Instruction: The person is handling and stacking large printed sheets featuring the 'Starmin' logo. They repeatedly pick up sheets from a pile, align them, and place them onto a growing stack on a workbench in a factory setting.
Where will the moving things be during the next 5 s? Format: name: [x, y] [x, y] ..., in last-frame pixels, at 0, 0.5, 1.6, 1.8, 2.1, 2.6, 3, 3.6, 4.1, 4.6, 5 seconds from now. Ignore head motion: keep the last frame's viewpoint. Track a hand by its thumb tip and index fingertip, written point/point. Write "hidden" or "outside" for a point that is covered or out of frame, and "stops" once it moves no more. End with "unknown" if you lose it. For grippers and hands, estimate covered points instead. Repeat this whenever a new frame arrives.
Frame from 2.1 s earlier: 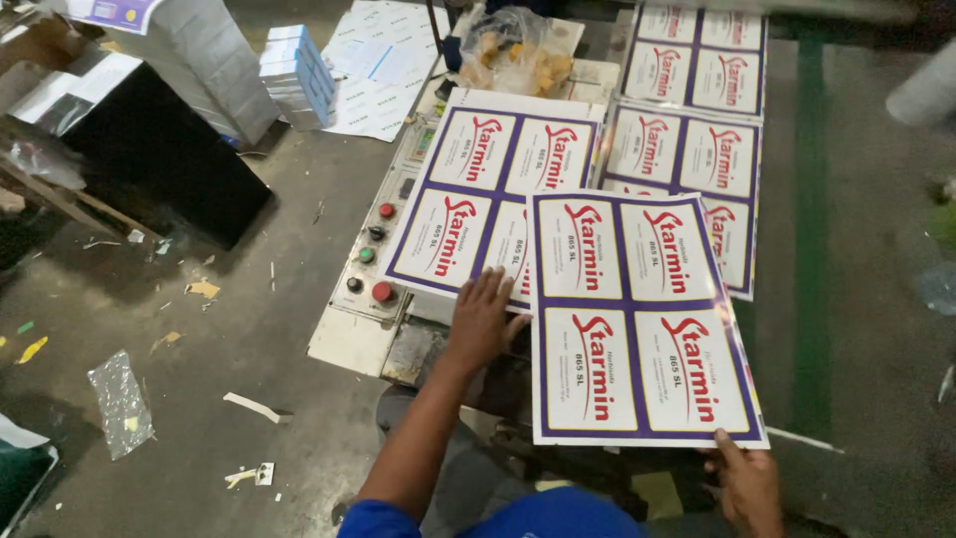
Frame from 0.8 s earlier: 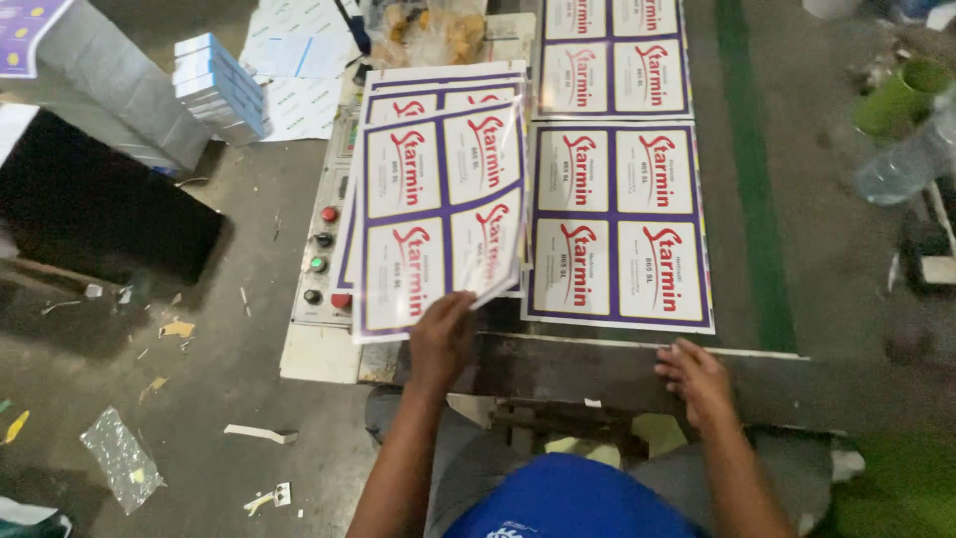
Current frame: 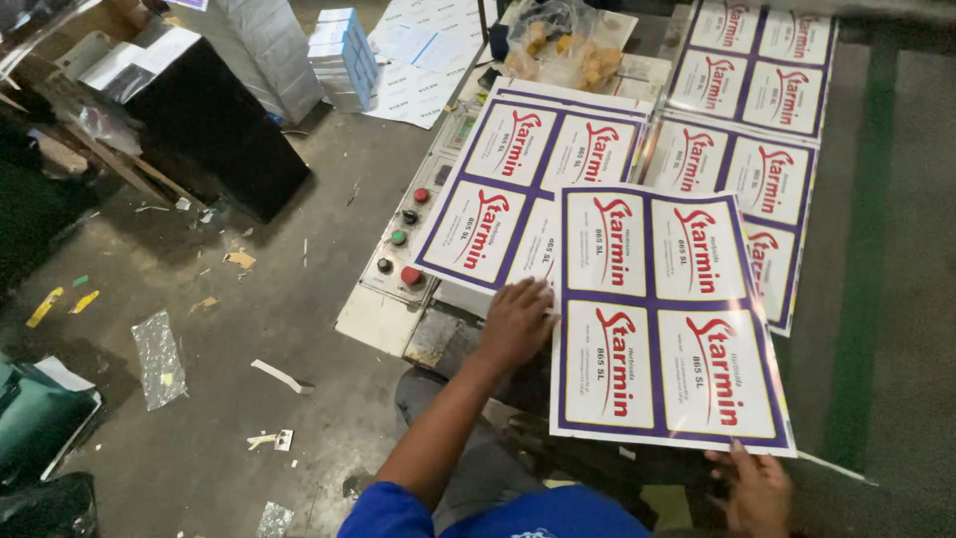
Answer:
Starmin printed sheet: [657, 311] [729, 349] [786, 251] [786, 251] [786, 251] [786, 251] [786, 251] [786, 251] [786, 251] [786, 251] hidden
Starmin printed sheet: [530, 191] [613, 191] [688, 243] [696, 271] [698, 290] [768, 332] [761, 323] [828, 162] stops
Starmin printed sheet: hidden hidden [632, 156] [632, 156] [632, 156] [632, 156] [639, 190] [617, 211] [639, 275] [690, 322] [730, 351]
Starmin printed sheet: hidden hidden hidden hidden hidden hidden hidden [587, 171] [587, 171] [587, 171] [601, 188]
left hand: [557, 322]/[553, 297] [526, 293]/[525, 282] [573, 368]/[584, 351] [606, 398]/[615, 379] [581, 354]/[584, 332] [530, 310]/[526, 282] [522, 288]/[522, 281] [527, 306]/[530, 293] [603, 402]/[612, 382] [549, 324]/[538, 283] [531, 295]/[529, 286]
right hand: [737, 446]/[730, 439] [771, 503]/[766, 496] [672, 424]/[666, 411] [641, 402]/[633, 393] [691, 424]/[685, 417] [768, 494]/[763, 484] [749, 505]/[742, 497] [737, 434]/[730, 430] [632, 401]/[628, 392] [732, 471]/[728, 464] [748, 509]/[742, 501]

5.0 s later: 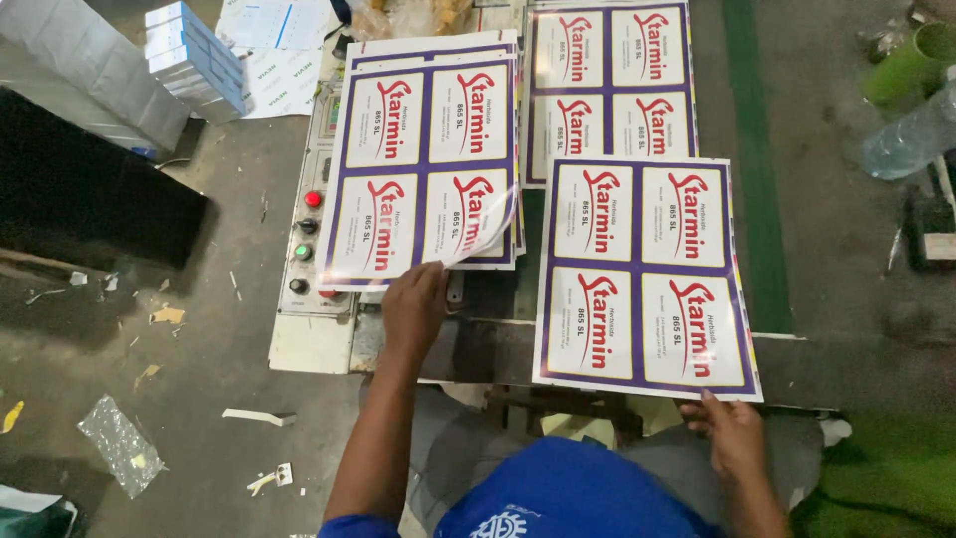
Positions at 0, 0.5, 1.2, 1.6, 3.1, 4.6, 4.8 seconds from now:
Starmin printed sheet: [639, 269] [608, 257] [605, 191] [605, 191] [605, 191] hidden hidden
Starmin printed sheet: [423, 169] [425, 184] [470, 252] [463, 271] [604, 240] outside outside
Starmin printed sheet: hidden [403, 100] [403, 100] [403, 100] [403, 100] [569, 253] [625, 251]
Starmin printed sheet: hidden hidden hidden hidden hidden [367, 191] [308, 171]
left hand: [443, 274]/[439, 266] [459, 283]/[455, 279] [529, 340]/[532, 323] [550, 368]/[547, 351] [335, 278]/[308, 272] [294, 266]/[297, 268] [213, 225]/[210, 225]
right hand: [706, 393]/[700, 387] [679, 378]/[675, 372] [606, 352]/[597, 338] [620, 337]/[615, 329] [693, 349]/[688, 343] [638, 331]/[632, 329] [690, 353]/[685, 350]

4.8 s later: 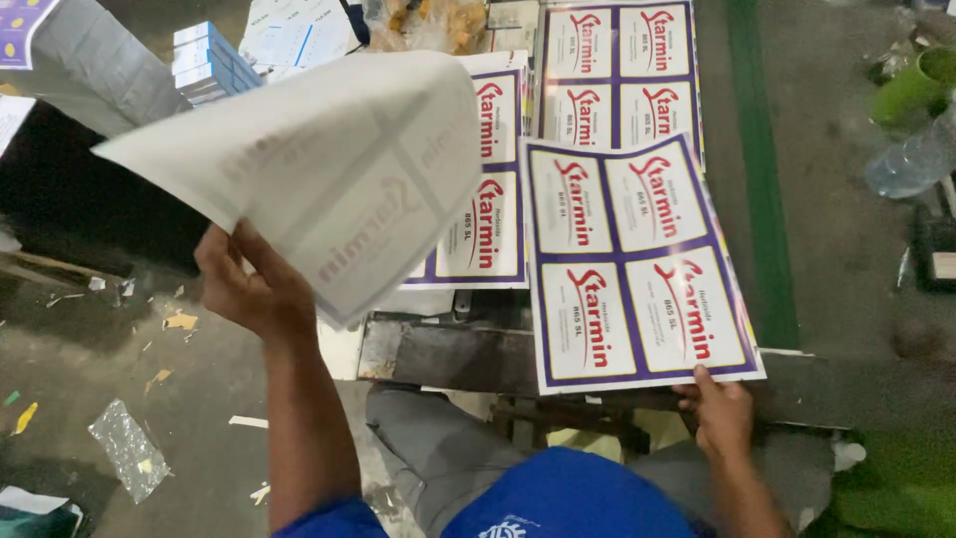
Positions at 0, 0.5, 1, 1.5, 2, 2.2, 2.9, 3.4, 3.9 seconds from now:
Starmin printed sheet: [627, 257] [620, 237] [617, 51] [617, 51] [617, 51] [617, 51] [617, 51] [617, 51] hidden
Starmin printed sheet: [329, 179] [449, 159] [469, 233] [554, 245] [637, 270] [624, 260] [622, 174] stops
Starmin printed sheet: [485, 187] [485, 187] [485, 187] [485, 187] [485, 187] [431, 171] [451, 209] [534, 260] [642, 285]
Starmin printed sheet: hidden hidden hidden hidden hidden hidden [423, 119] [423, 119] [436, 179]
left hand: [239, 227]/[237, 227] [447, 263]/[451, 244] [486, 323]/[491, 306] [580, 373]/[578, 343] [465, 297]/[455, 274] [452, 290]/[452, 276] [492, 320]/[488, 311] [552, 341]/[550, 322] [464, 303]/[455, 279]
right hand: [697, 368]/[691, 365] [673, 347]/[667, 341] [646, 304]/[643, 300] [625, 352]/[623, 340] [706, 392]/[709, 381] [695, 386]/[697, 376] [648, 340]/[644, 334] [634, 355]/[631, 348] [720, 400]/[720, 392]

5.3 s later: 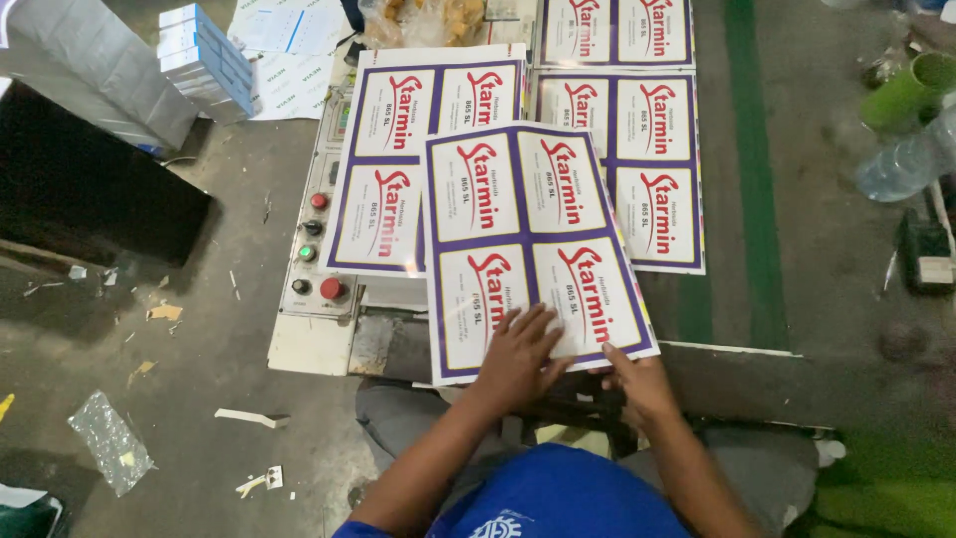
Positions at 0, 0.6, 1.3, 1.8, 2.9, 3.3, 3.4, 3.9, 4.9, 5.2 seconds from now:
Starmin printed sheet: [530, 247] [631, 279] [615, 233] [605, 57] [605, 57] [605, 57] [605, 57] [605, 57] hidden hidden
Starmin printed sheet: [403, 157] [433, 176] [444, 186] [497, 237] [626, 274] [609, 248] [611, 237] [610, 73] stops
Starmin printed sheet: hidden hidden [430, 100] [430, 100] [440, 155] [448, 171] [444, 179] [480, 225] [625, 271] [613, 264]
Starmin printed sheet: hidden hidden hidden hidden hidden [426, 86] [426, 86] [426, 86] [434, 171] [438, 170]
left hand: [561, 353]/[554, 324] [458, 298]/[443, 271] [458, 285]/[456, 274] [539, 354]/[541, 338] [441, 265]/[438, 258] [472, 287]/[469, 282] [474, 292]/[470, 287] [525, 340]/[524, 328] [459, 293]/[453, 274] [450, 274]/[448, 266]
right hand: [606, 347]/[607, 333] [696, 403]/[700, 389] [670, 344]/[670, 339] [595, 363]/[588, 350] [698, 407]/[694, 403] [664, 371]/[662, 367] [663, 353]/[661, 349] [612, 360]/[607, 345] [709, 401]/[704, 394] [692, 396]/[686, 390]

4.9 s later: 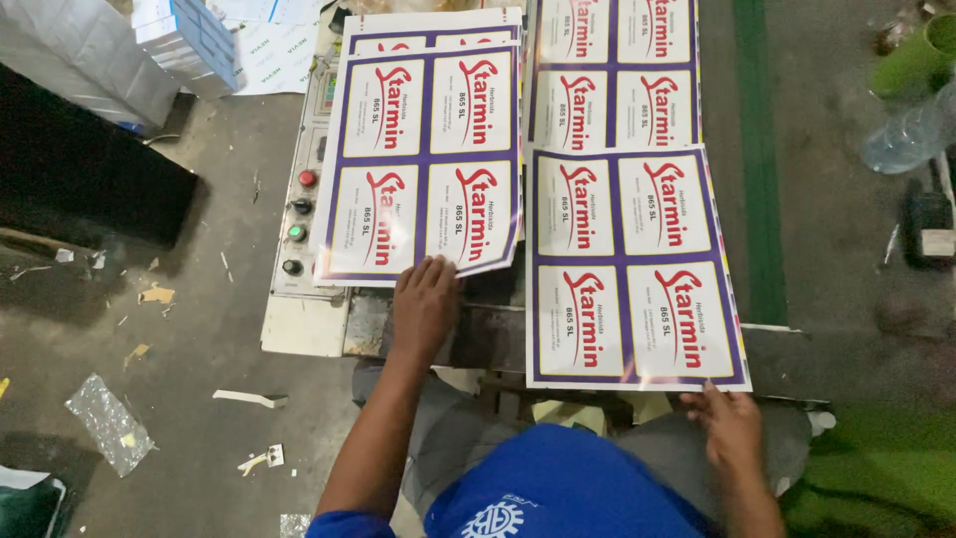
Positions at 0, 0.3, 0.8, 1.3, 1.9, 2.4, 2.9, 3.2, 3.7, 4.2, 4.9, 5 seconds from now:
Starmin printed sheet: [627, 262] [614, 255] [611, 200] [600, 138] outside outside outside outside outside outside hidden hidden
Starmin printed sheet: [421, 161] [425, 162] [429, 176] [397, 181] [449, 218] [567, 226] [623, 227] [616, 180] [641, 91] stops
Starmin printed sheet: hidden hidden [407, 49] [407, 49] [407, 49] [407, 49] [415, 154] [417, 156] [465, 198] [580, 223] [618, 228] [618, 214]
Starmin printed sheet: hidden hidden hidden hidden hidden hidden hidden hidden [385, 70] [385, 70] [425, 154] [426, 155]
left hand: [454, 280]/[447, 261] [444, 263]/[442, 254] [458, 283]/[456, 270] [459, 286]/[455, 274] [521, 311]/[528, 292] [503, 279]/[491, 251] [448, 267]/[447, 255] [450, 261]/[448, 251] [523, 307]/[524, 295] [503, 282]/[495, 264] [453, 262]/[449, 253] [454, 262]/[451, 253]
right hand: [708, 384]/[703, 376] [691, 378]/[686, 373] [683, 313]/[680, 309] [687, 243]/[680, 247] [592, 290]/[582, 280] [664, 322]/[660, 317] [688, 330]/[686, 323] [666, 269]/[661, 265] [599, 305]/[594, 286] [657, 322]/[654, 314] [671, 327]/[668, 320] [668, 308]/[664, 303]

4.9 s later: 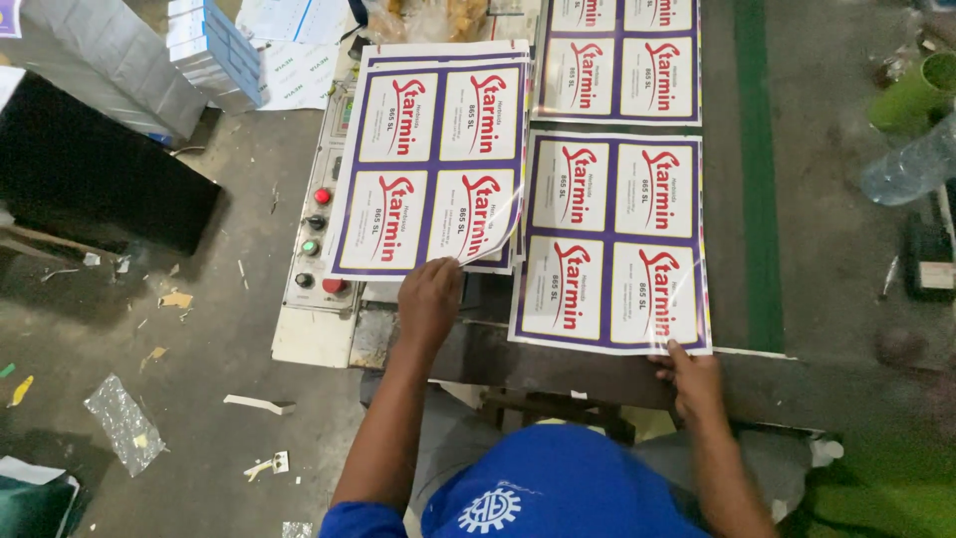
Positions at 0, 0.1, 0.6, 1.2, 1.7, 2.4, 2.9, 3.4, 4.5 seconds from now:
Starmin printed sheet: [612, 239] [613, 226] [618, 23] [618, 23] [618, 23] [618, 23] [618, 23] [618, 23] hidden
Starmin printed sheet: [433, 167] [434, 168] [446, 191] [567, 256] [640, 262] [627, 181] stops
Starmin printed sheet: hidden hidden [404, 58] [404, 58] [430, 161] [427, 170] [510, 234] [617, 260] [615, 202]
Starmin printed sheet: hidden hidden hidden hidden hidden hidden [407, 158] [407, 158] [426, 177]
left hand: [457, 271]/[454, 263] [459, 272]/[455, 263] [502, 297]/[500, 286] [494, 295]/[490, 277] [461, 281]/[455, 266] [454, 279]/[452, 270] [576, 356]/[572, 338] [482, 288]/[457, 257] [439, 269]/[435, 262]
right hand: [671, 342]/[669, 336] [669, 324]/[666, 318] [620, 312]/[619, 302] [642, 345]/[636, 341] [693, 379]/[688, 374] [654, 317]/[650, 312] [593, 342]/[585, 332] [692, 371]/[689, 364] [666, 331]/[661, 325]

